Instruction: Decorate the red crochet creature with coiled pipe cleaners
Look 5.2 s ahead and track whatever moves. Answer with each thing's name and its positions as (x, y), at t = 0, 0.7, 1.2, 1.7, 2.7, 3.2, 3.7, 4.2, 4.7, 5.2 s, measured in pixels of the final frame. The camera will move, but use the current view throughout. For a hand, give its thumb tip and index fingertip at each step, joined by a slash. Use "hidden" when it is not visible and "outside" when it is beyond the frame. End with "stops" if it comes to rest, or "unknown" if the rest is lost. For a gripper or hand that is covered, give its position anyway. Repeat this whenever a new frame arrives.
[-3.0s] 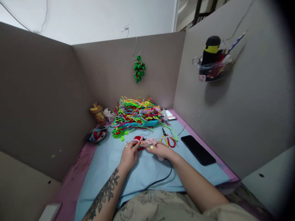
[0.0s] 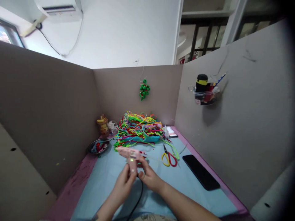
pink hot glue gun: (131, 155) (90, 175) stops
left hand: (136, 171)/(137, 165) (86, 182)/(85, 182) (129, 162)/(130, 158) (127, 160)/(134, 158) (132, 159)/(138, 156) (132, 158)/(135, 153) (131, 163)/(139, 160) (132, 163)/(140, 161) (129, 156)/(129, 153) (138, 162)/(139, 160)
right hand: (140, 172)/(135, 159) (145, 159)/(144, 160) (148, 154)/(147, 153) (146, 159)/(143, 154) (146, 159)/(142, 154) (149, 157)/(149, 151) (147, 160)/(141, 158) (146, 162)/(140, 160) (150, 154)/(150, 153) (146, 157)/(143, 160)

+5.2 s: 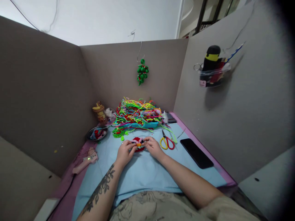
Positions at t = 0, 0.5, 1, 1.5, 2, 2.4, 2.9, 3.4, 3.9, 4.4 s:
left hand: (136, 147)/(137, 145) (131, 148)/(137, 146) (129, 144)/(131, 140) (135, 151)/(133, 137) (127, 149)/(136, 145) (128, 150)/(138, 146) (129, 142)/(129, 141) (131, 143)/(131, 145) (135, 146)/(137, 145) (134, 148)/(138, 145)
right hand: (144, 142)/(141, 146) (142, 145)/(139, 147) (146, 139)/(142, 140) (145, 141)/(142, 141) (141, 146)/(137, 145) (141, 146)/(137, 146) (147, 139)/(144, 137) (145, 141)/(143, 139) (144, 142)/(141, 144) (142, 144)/(139, 146)

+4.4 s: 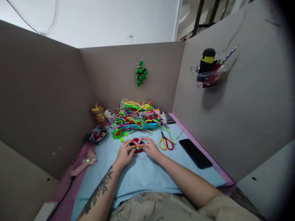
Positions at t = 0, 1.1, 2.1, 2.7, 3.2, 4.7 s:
left hand: (134, 149)/(138, 146) (136, 151)/(133, 137) (127, 148)/(135, 145) (125, 149)/(132, 142) (128, 150)/(137, 146) (126, 144)/(129, 142)
right hand: (141, 145)/(139, 147) (140, 150)/(138, 136) (142, 150)/(138, 145) (145, 143)/(142, 140) (142, 147)/(138, 146) (145, 145)/(139, 143)

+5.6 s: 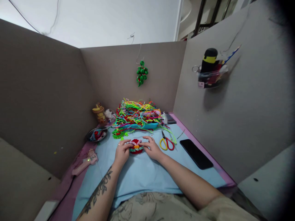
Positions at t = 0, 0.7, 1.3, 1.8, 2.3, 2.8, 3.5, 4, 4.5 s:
teal pipe cleaner: hidden hidden hidden hidden hidden hidden hidden (137, 127) (134, 133)
left hand: (127, 147)/(134, 146) (128, 150)/(136, 148) (123, 141)/(125, 142) (127, 147)/(130, 141) (128, 146)/(131, 142) (129, 146)/(132, 143) (130, 146)/(131, 143) (129, 146)/(131, 143) (137, 142)/(138, 135)
right hand: (145, 147)/(139, 144) (143, 148)/(138, 147) (146, 141)/(144, 139) (145, 143)/(142, 141) (141, 148)/(140, 143) (146, 143)/(144, 142) (145, 143)/(144, 142) (143, 129)/(139, 127) (136, 134)/(137, 136)

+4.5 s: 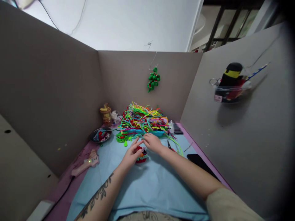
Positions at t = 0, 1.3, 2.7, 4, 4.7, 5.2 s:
teal pipe cleaner: (140, 138) (140, 146) (140, 143) (140, 147) (139, 144) (139, 143)
left hand: (143, 149)/(144, 141) (125, 142)/(121, 140) (117, 139)/(115, 139) (121, 140)/(120, 138) (116, 140)/(116, 141) (112, 141)/(114, 141)
right hand: (142, 140)/(142, 142) (156, 147)/(154, 146) (164, 144)/(161, 145) (160, 145)/(158, 146) (163, 143)/(161, 144) (162, 142)/(159, 144)

